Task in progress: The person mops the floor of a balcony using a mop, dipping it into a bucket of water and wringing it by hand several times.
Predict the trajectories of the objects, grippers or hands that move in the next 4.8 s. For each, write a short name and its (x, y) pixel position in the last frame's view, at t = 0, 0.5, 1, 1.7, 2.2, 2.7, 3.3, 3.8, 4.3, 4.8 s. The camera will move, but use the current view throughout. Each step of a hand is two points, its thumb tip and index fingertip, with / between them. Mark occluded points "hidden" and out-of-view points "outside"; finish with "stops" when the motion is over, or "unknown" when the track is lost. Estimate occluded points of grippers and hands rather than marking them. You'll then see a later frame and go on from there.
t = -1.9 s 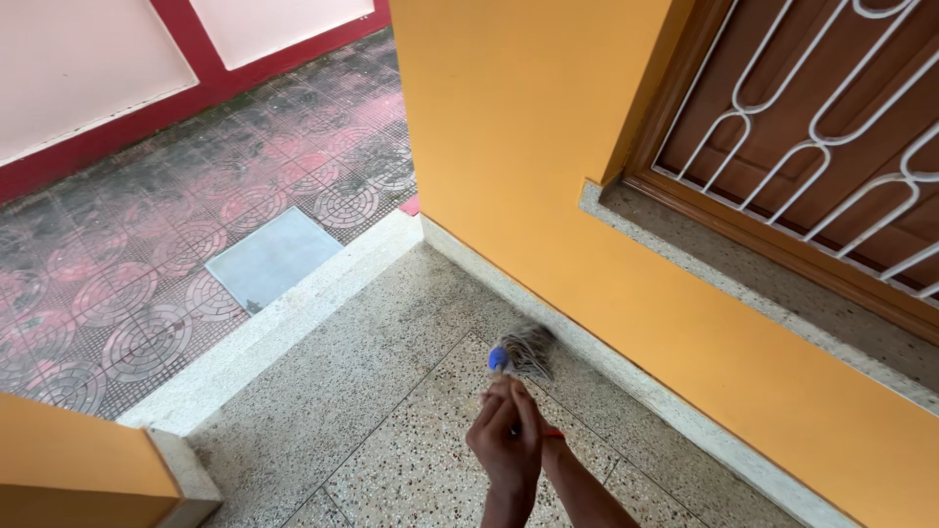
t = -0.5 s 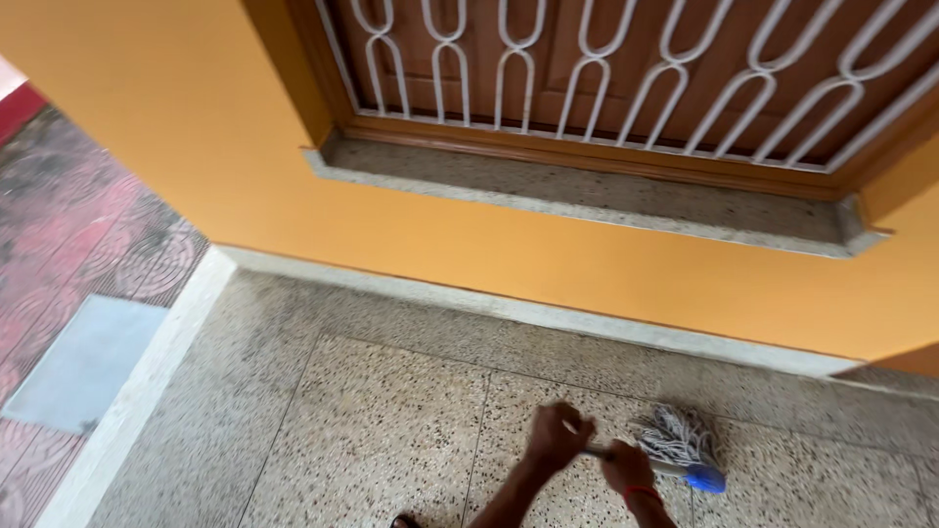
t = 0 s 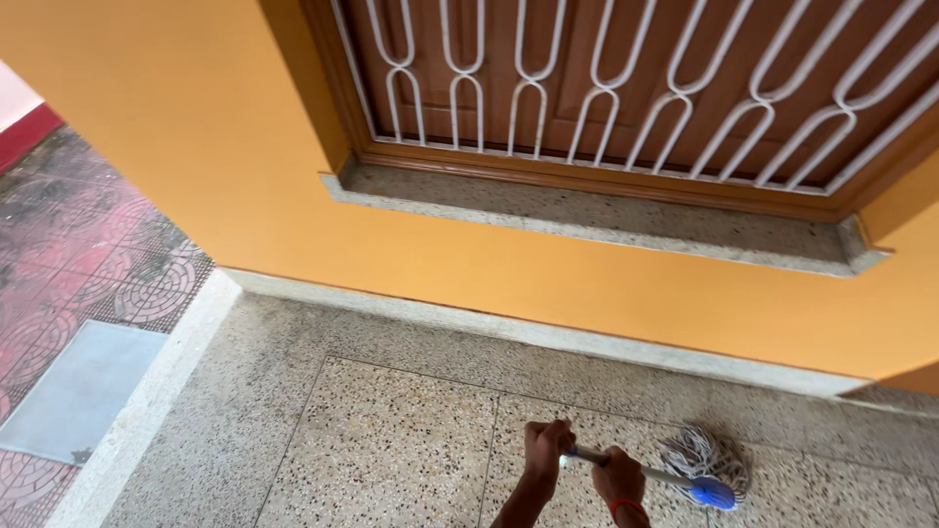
string mop with blue cap: (687, 484) (540, 423) (262, 390) (186, 453) (356, 495) outside (513, 510) outside outside outside
left hand: (567, 422)/(564, 446) (429, 392)/(426, 429) (193, 454)/(221, 466) outside outside (365, 490)/(377, 509) (490, 472)/(493, 491) (231, 517)/outside outside outside
right hand: (592, 446)/(601, 457) (473, 409)/(481, 420) (245, 443)/(267, 448) (206, 521)/(228, 515) outside (423, 518)/outside (503, 481)/(520, 500) (319, 507)/(340, 489) outside outside

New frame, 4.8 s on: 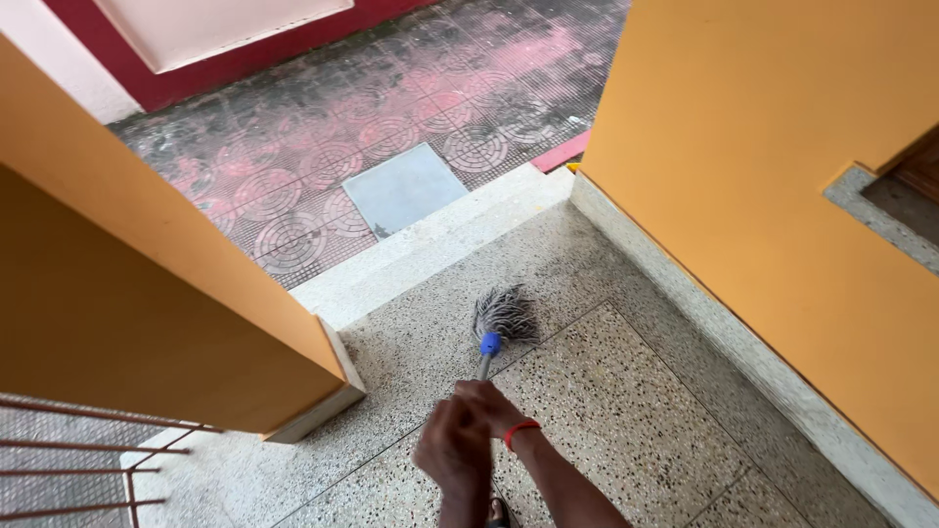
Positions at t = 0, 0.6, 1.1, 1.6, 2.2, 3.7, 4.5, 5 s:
string mop with blue cap: (489, 349) (620, 407) (779, 502) outside (818, 489) (563, 289) (771, 413) (820, 431)
left hand: (460, 394)/(469, 417) (484, 448)/(491, 472) (646, 422)/(645, 435) (850, 449)/(833, 467) (738, 334)/(731, 374) (498, 317)/(508, 342) (633, 311)/(638, 331) (778, 324)/(765, 345)
right hand: (455, 397)/(467, 405) (535, 452)/(533, 452) (655, 459)/(661, 463) (771, 482)/(783, 501) (727, 393)/(734, 419) (506, 356)/(512, 356) (636, 377)/(644, 385) (735, 382)/(740, 405)

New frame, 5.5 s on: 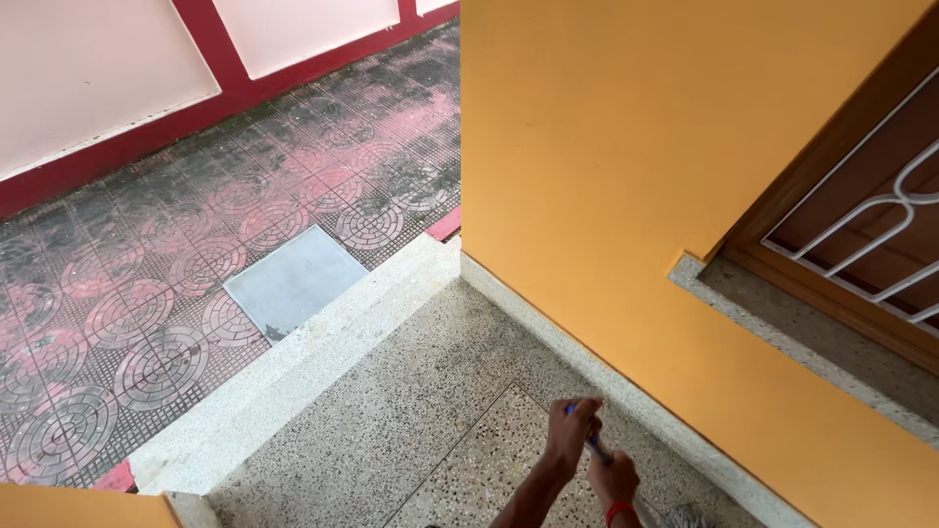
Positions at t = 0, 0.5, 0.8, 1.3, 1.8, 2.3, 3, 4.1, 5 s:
string mop with blue cap: (643, 509) (543, 397) (453, 337) (424, 336) (465, 343) (455, 352) (287, 500) (347, 485) (527, 321)
left hand: (595, 402)/(586, 425) (473, 317)/(475, 347) (397, 349)/(419, 374) (479, 371)/(480, 398) (563, 411)/(568, 415) (474, 408)/(476, 424) outside outside (459, 408)/(459, 412)
right hand: (592, 440)/(600, 461) (489, 360)/(505, 367) (420, 364)/(428, 374) (440, 399)/(446, 376) (495, 396)/(499, 390) (449, 396)/(451, 392) outside outside (492, 399)/(496, 390)

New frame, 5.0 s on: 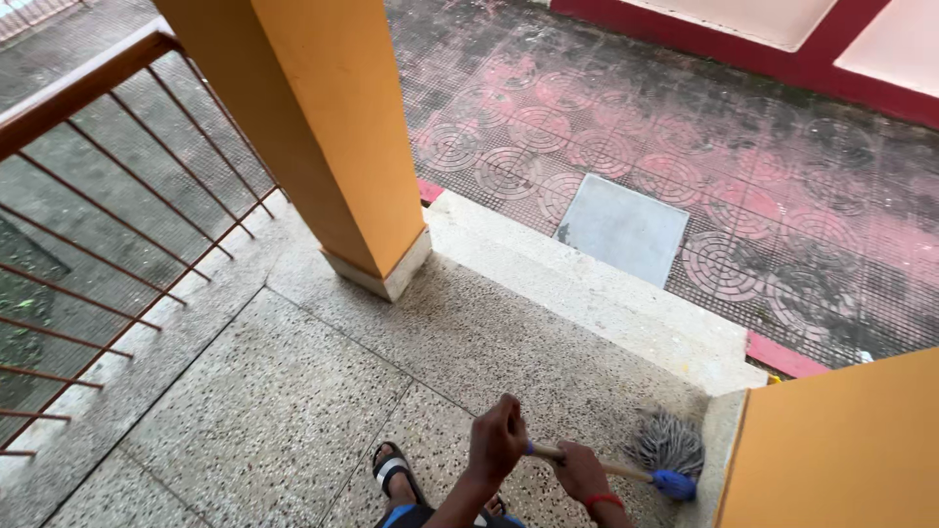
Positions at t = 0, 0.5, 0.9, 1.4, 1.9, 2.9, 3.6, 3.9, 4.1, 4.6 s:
string mop with blue cap: (650, 477) (625, 442) (519, 344) (387, 253) (411, 287) (633, 387) (679, 419) (670, 420) (652, 417) (501, 356)
left hand: (517, 414)/(512, 415) (552, 344)/(548, 373) (423, 311)/(420, 333) (309, 301)/(321, 320) (302, 328)/(316, 345) (482, 372)/(478, 387) (540, 359)/(548, 392) (582, 370)/(576, 402) (556, 348)/(557, 391) (369, 345)/(389, 388)
right hand: (546, 453)/(557, 455) (563, 389)/(576, 401) (463, 342)/(467, 339) (340, 305)/(356, 309) (349, 357)/(364, 357) (517, 410)/(527, 412) (578, 402)/(586, 401) (588, 392)/(595, 406) (577, 383)/(585, 399) (436, 355)/(446, 368)

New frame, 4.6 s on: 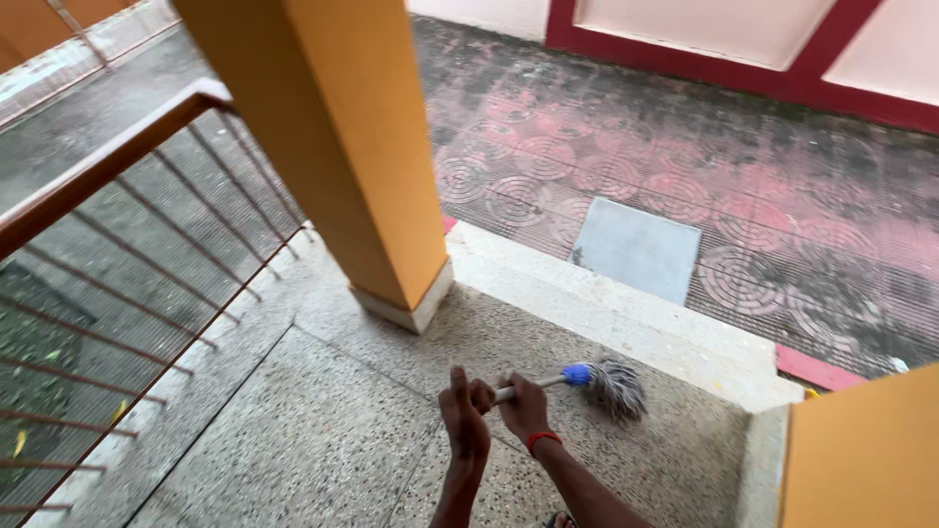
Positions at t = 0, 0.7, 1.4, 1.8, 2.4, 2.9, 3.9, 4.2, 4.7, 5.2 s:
string mop with blue cap: (571, 377) (419, 367) (489, 418) (554, 475) outside outside outside (468, 448) (300, 429) (284, 459)
left hand: (453, 369)/(473, 412) (402, 396)/(402, 421) (361, 416)/(369, 439) (452, 442)/(456, 466) (472, 483)/(475, 504) outside (503, 446)/(504, 469) (354, 429)/(359, 459) (260, 512)/(272, 525) (210, 518)/outside
right hand: (499, 380)/(509, 392) (404, 392)/(407, 403) (409, 443)/(413, 443) (471, 467)/(483, 469) (512, 527)/outside outside (523, 461)/(539, 464) (401, 435)/(412, 433) (292, 466)/(318, 470) (271, 496)/(284, 488)

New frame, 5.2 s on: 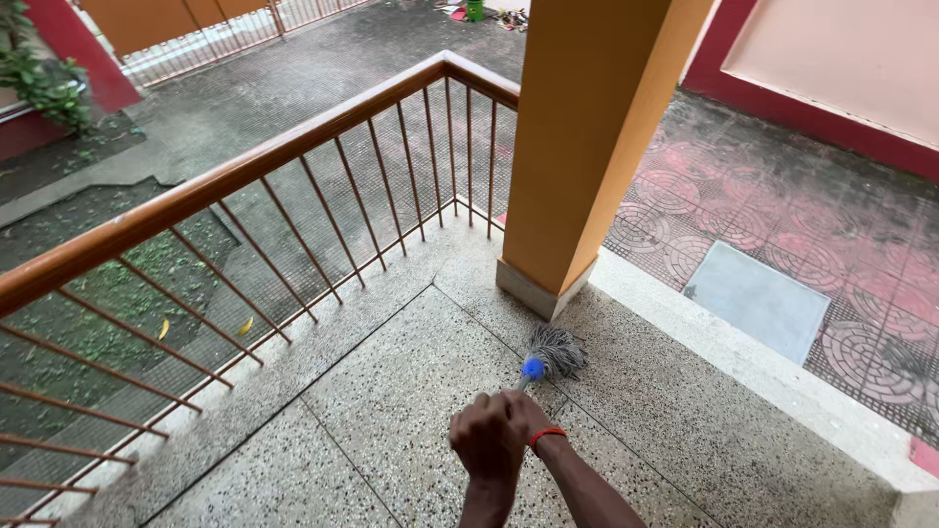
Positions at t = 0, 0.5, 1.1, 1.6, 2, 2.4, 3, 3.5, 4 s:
string mop with blue cap: (531, 371) (621, 448) outside outside outside outside (501, 399) (431, 401) (517, 467)
left hand: (507, 390)/(501, 405) (518, 419)/(515, 440) outside outside outside (689, 491)/outside (437, 432)/(453, 463) (385, 448)/(389, 477) (349, 515)/outside
right hand: (491, 406)/(495, 404) (534, 459)/(540, 459) outside outside outside (677, 502)/outside (452, 427)/(456, 434) (401, 444)/(408, 461) (420, 517)/(426, 517)

